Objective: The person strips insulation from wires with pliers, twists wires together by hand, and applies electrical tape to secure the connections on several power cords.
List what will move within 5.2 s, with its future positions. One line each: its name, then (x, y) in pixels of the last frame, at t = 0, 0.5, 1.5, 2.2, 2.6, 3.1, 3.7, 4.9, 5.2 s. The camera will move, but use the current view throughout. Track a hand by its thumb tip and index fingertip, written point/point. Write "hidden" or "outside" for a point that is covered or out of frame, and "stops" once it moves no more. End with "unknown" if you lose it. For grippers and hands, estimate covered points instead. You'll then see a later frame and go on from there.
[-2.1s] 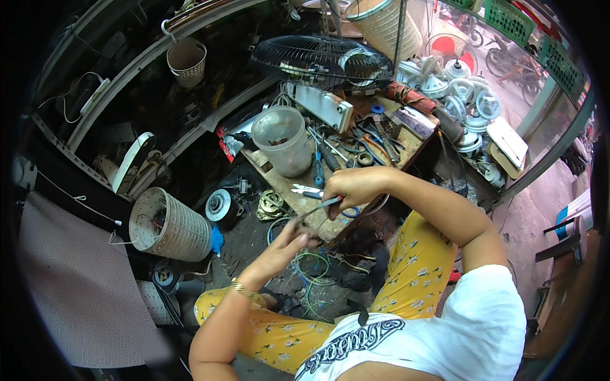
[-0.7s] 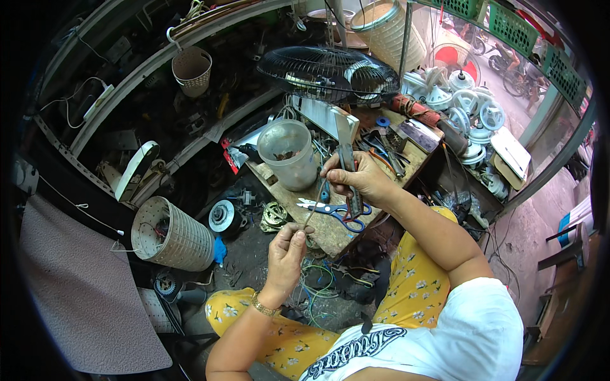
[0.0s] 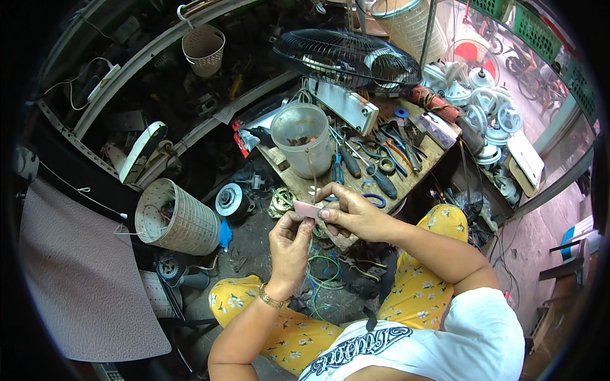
red-handled utility knife: (322, 213) (320, 215) (324, 209) (341, 180) (324, 222) (320, 226) (321, 227) (325, 209) (319, 222)
thin grey-brown insulated wire: (315, 193) (318, 195) (321, 199) (324, 236) (315, 228) (317, 212) (319, 213) (317, 223) (315, 217)
left hand: (311, 219)/(312, 219) (312, 219)/(316, 213) (315, 228)/(315, 231) (315, 249)/(313, 253) (305, 245)/(305, 249) (313, 237)/(311, 236) (314, 236)/(312, 236) (313, 240)/(315, 241) (317, 232)/(322, 228)
right hand: (323, 211)/(317, 207) (317, 214)/(314, 208) (323, 208)/(319, 206) (343, 179)/(338, 178) (324, 221)/(319, 217) (319, 226)/(318, 225) (322, 228)/(319, 224) (324, 208)/(319, 207) (318, 221)/(316, 221)

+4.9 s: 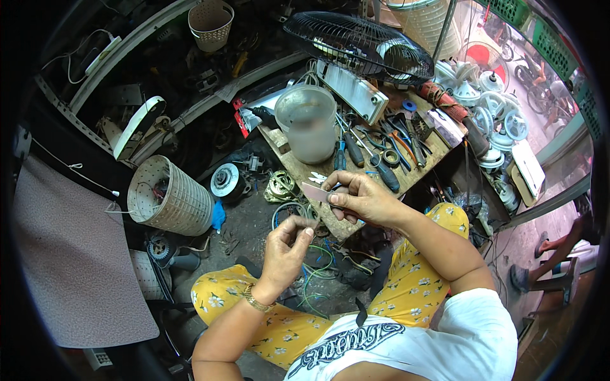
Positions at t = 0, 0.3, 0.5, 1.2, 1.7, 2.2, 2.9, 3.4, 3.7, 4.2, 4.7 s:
red-handled utility knife: (329, 198) (322, 211) (323, 209) (325, 203) (328, 201) (326, 206) (321, 213) (323, 216) (326, 210) (359, 212) (360, 184)
thin grey-brown insulated wire: (319, 211) (318, 205) (320, 207) (321, 208) (325, 212) (320, 205) (320, 216) (319, 226) (321, 216) (305, 237) (314, 221)
left hand: (313, 230)/(315, 231) (319, 221)/(323, 218) (317, 221)/(323, 218) (320, 223)/(321, 223) (319, 225)/(323, 227) (320, 219)/(326, 214) (327, 225)/(324, 217) (325, 228)/(323, 212) (322, 221)/(327, 211) (296, 240)/(295, 245) (317, 223)/(312, 226)
right hand: (328, 197)/(322, 195) (321, 210)/(318, 210) (323, 209)/(321, 208) (325, 201)/(322, 199) (330, 198)/(326, 196) (328, 204)/(329, 193) (325, 212)/(324, 201) (322, 224)/(320, 207) (325, 212)/(322, 202) (343, 202)/(333, 202) (345, 196)/(335, 175)

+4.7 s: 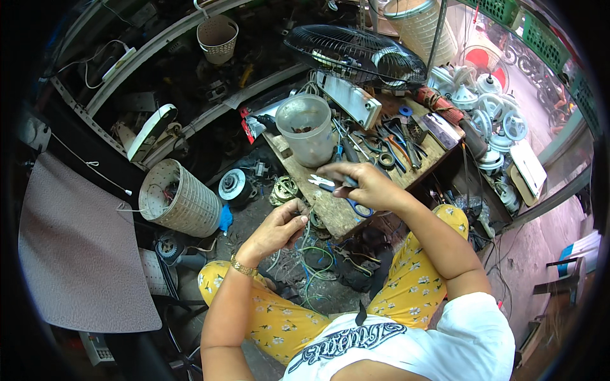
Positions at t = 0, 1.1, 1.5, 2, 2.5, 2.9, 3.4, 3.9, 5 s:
red-handled utility knife: (351, 182) (336, 199) (339, 192) (315, 207) (316, 205) (349, 182) (347, 203) (335, 199) (344, 210)
thin grey-brown insulated wire: (308, 215) (314, 207) (316, 205) (305, 213) (306, 208) (308, 200) (313, 202) (313, 203) (312, 195)
left hand: (310, 217)/(306, 220) (315, 210)/(310, 214) (315, 210)/(314, 210) (302, 199)/(303, 200) (306, 204)/(302, 206) (305, 206)/(299, 205) (307, 205)/(304, 202) (311, 206)/(309, 201) (301, 190)/(309, 181)
right hand: (337, 194)/(327, 174) (328, 207)/(324, 194) (319, 205)/(319, 192) (314, 213)/(308, 193) (312, 211)/(306, 192) (324, 185)/(327, 192) (320, 202)/(319, 204) (317, 203)/(316, 202) (330, 188)/(327, 191)

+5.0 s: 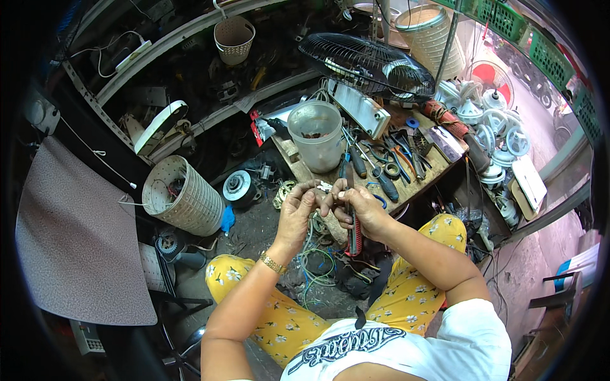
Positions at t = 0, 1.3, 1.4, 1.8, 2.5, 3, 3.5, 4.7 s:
red-handled utility knife: (353, 214) (348, 260) (350, 241) (319, 261) (395, 212) (386, 182) (338, 233) (351, 264)
thin grey-brown insulated wire: (322, 198) (289, 192) (296, 192) (268, 215) (299, 218) (312, 205) (321, 233) (327, 237)
left hand: (312, 192)/(319, 185) (271, 167)/(273, 173) (278, 168)/(280, 174) (249, 213)/(244, 212) (243, 201)/(258, 191) (313, 216)/(328, 209) (322, 227)/(325, 216) (324, 234)/(323, 235)
right hand: (341, 192)/(337, 196) (329, 236)/(333, 243) (333, 229)/(337, 235) (307, 240)/(315, 256) (402, 163)/(403, 186) (382, 151)/(371, 159) (325, 236)/(329, 232) (333, 240)/(326, 230)

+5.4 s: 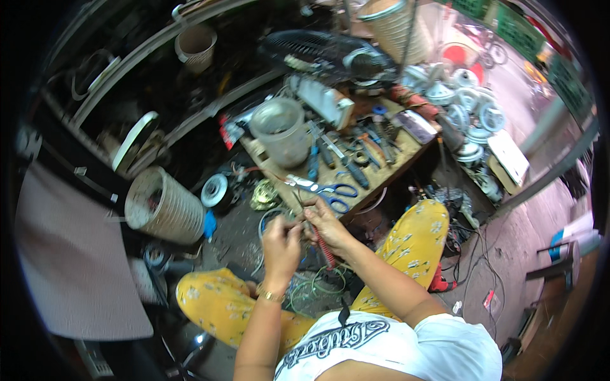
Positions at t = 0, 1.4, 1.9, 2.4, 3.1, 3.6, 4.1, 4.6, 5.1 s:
red-handled utility knife: (318, 238) (404, 174) (408, 166) (403, 169) (278, 271) (272, 271) (270, 268) (276, 263) (298, 252)
thin grey-brown insulated wire: (291, 202) (298, 215) (311, 203) (324, 220) (285, 241) stops
left hand: (296, 225)/(293, 226) (293, 215)/(300, 216) (307, 206)/(312, 205) (304, 219)/(309, 220) (256, 260)/(255, 262) stops
right hand: (306, 208)/(303, 207) (381, 148)/(377, 149) (388, 142)/(384, 140) (387, 152)/(384, 150) (269, 259)/(268, 257) (266, 261)/(264, 259) (264, 260)/(263, 256) (271, 253)/(272, 253) (292, 236)/(293, 239)

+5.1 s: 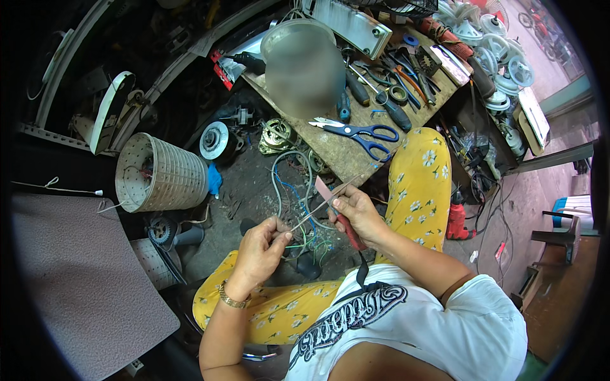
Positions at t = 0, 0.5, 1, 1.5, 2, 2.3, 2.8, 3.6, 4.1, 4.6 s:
red-handled utility knife: (341, 215) (364, 193) (369, 185) (372, 185) (359, 192) (355, 189) (324, 190) (346, 176) (320, 185) (328, 177)
thin grey-brown insulated wire: (319, 206) (324, 197) (328, 186) (319, 193) (334, 186) (332, 180) (330, 165) (325, 167) (325, 160) (326, 161)
left hand: (288, 234)/(287, 236) (285, 229)/(283, 232) (276, 221)/(272, 224) (250, 217)/(248, 222) (313, 198)/(305, 168) (319, 189)/(320, 191) (307, 195)/(312, 198) (301, 197)/(305, 201) (306, 188)/(313, 190) (308, 192)/(311, 197)
right hand: (333, 197)/(332, 199) (358, 171)/(356, 174) (365, 166)/(361, 168) (367, 163)/(361, 161) (354, 169)/(347, 173) (349, 168)/(340, 165) (320, 193)/(315, 181) (336, 164)/(328, 154) (317, 186)/(312, 179) (324, 177)/(319, 172)

